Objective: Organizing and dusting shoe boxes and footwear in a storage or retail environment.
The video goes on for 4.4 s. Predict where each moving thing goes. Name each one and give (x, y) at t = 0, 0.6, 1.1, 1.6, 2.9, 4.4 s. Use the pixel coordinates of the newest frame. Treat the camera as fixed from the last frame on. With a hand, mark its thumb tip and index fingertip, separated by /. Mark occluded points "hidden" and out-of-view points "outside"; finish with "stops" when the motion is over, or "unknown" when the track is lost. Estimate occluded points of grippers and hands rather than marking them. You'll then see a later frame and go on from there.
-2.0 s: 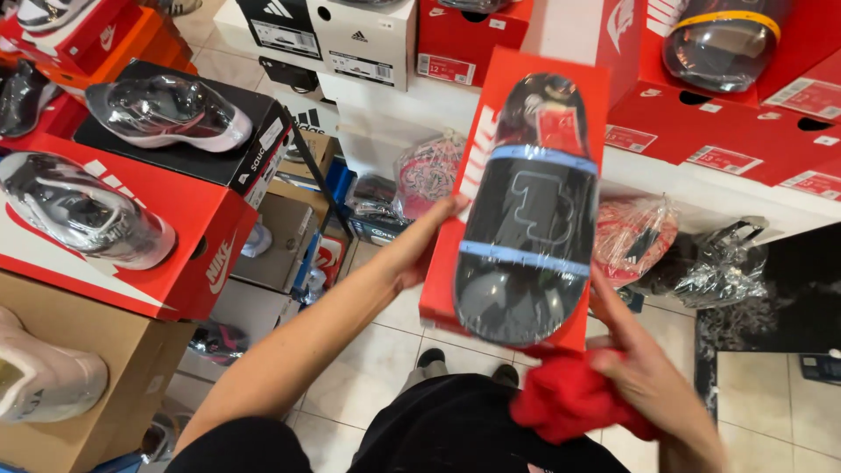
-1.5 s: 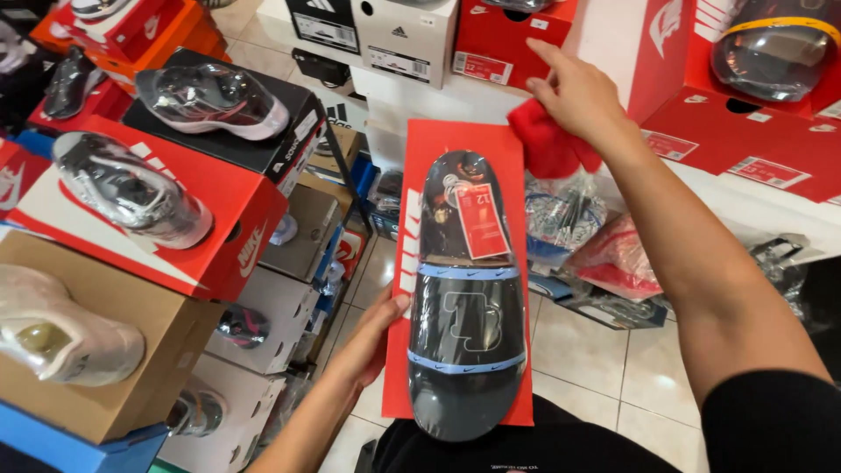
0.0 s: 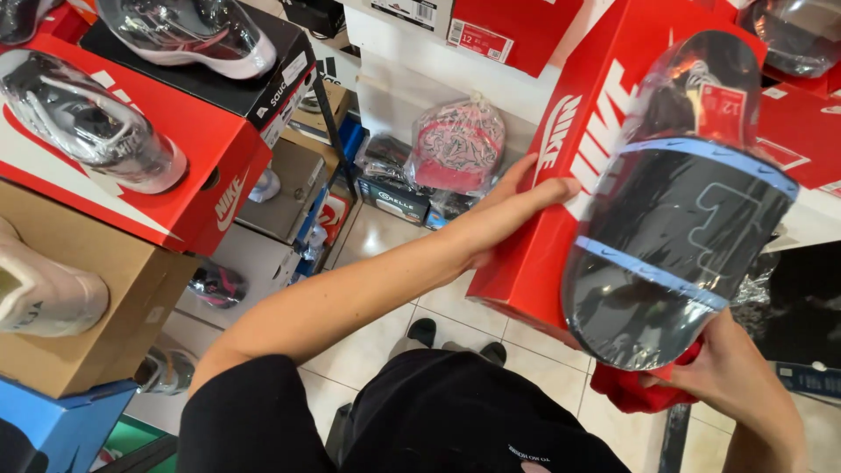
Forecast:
red Nike shoe box with a wrapped black and blue slide: (653, 188) (620, 163) (629, 154) (648, 143) (649, 9) outside
red dusting cloth: (637, 386) (631, 352) (650, 342) (664, 333) (616, 148) (628, 205)
left hand: (567, 182)/(535, 160) (538, 152)/(530, 140) (547, 149)/(556, 154) (593, 127)/(558, 158) (566, 35)/(553, 19) (583, 93)/(582, 33)
right hand: (639, 372)/(668, 277) (621, 343)/(659, 228) (631, 330)/(690, 211) (629, 320)/(688, 208) (645, 86)/(661, 99) (634, 142)/(664, 110)

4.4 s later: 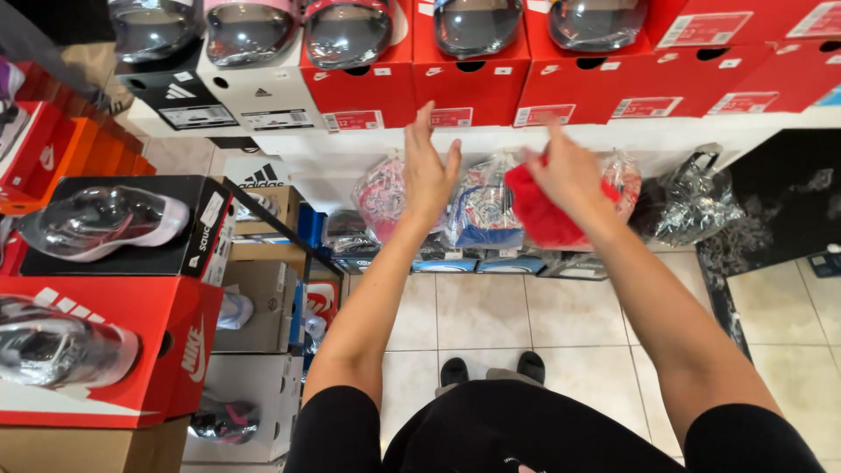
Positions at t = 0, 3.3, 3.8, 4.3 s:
red dusting cloth: (545, 208) outside outside (826, 374)
left hand: (454, 136)/(424, 95) outside unknown
right hand: (521, 154)/(533, 118) outside outside (836, 358)/(820, 347)

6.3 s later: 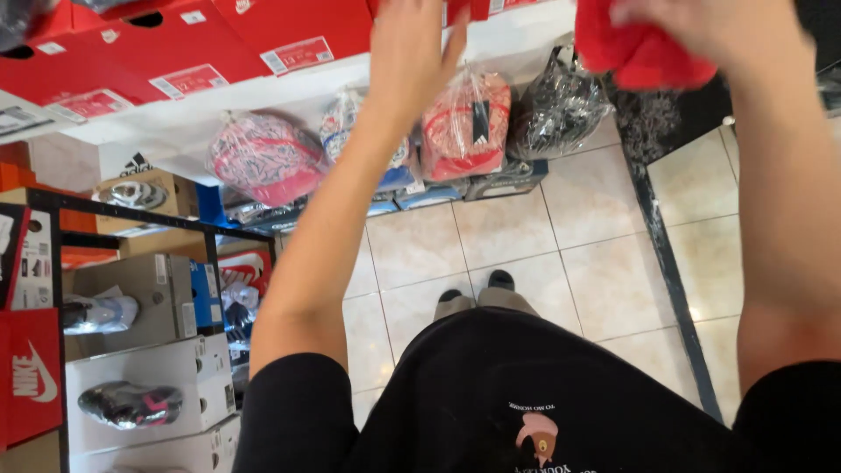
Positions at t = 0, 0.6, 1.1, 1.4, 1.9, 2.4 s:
red dusting cloth: (637, 42) (634, 298) (614, 206) (628, 100) (538, 83) (498, 147)
left hand: (451, 23)/outside (393, 345)/(393, 355) (502, 260)/(494, 259) (542, 314)/(532, 311) (567, 335)/(552, 352) (527, 337)/(512, 342)
right hand: (625, 35)/outside (636, 279)/(639, 281) (617, 191)/(615, 185) (605, 114)/(626, 108) (528, 90)/(534, 85) (505, 132)/(511, 122)

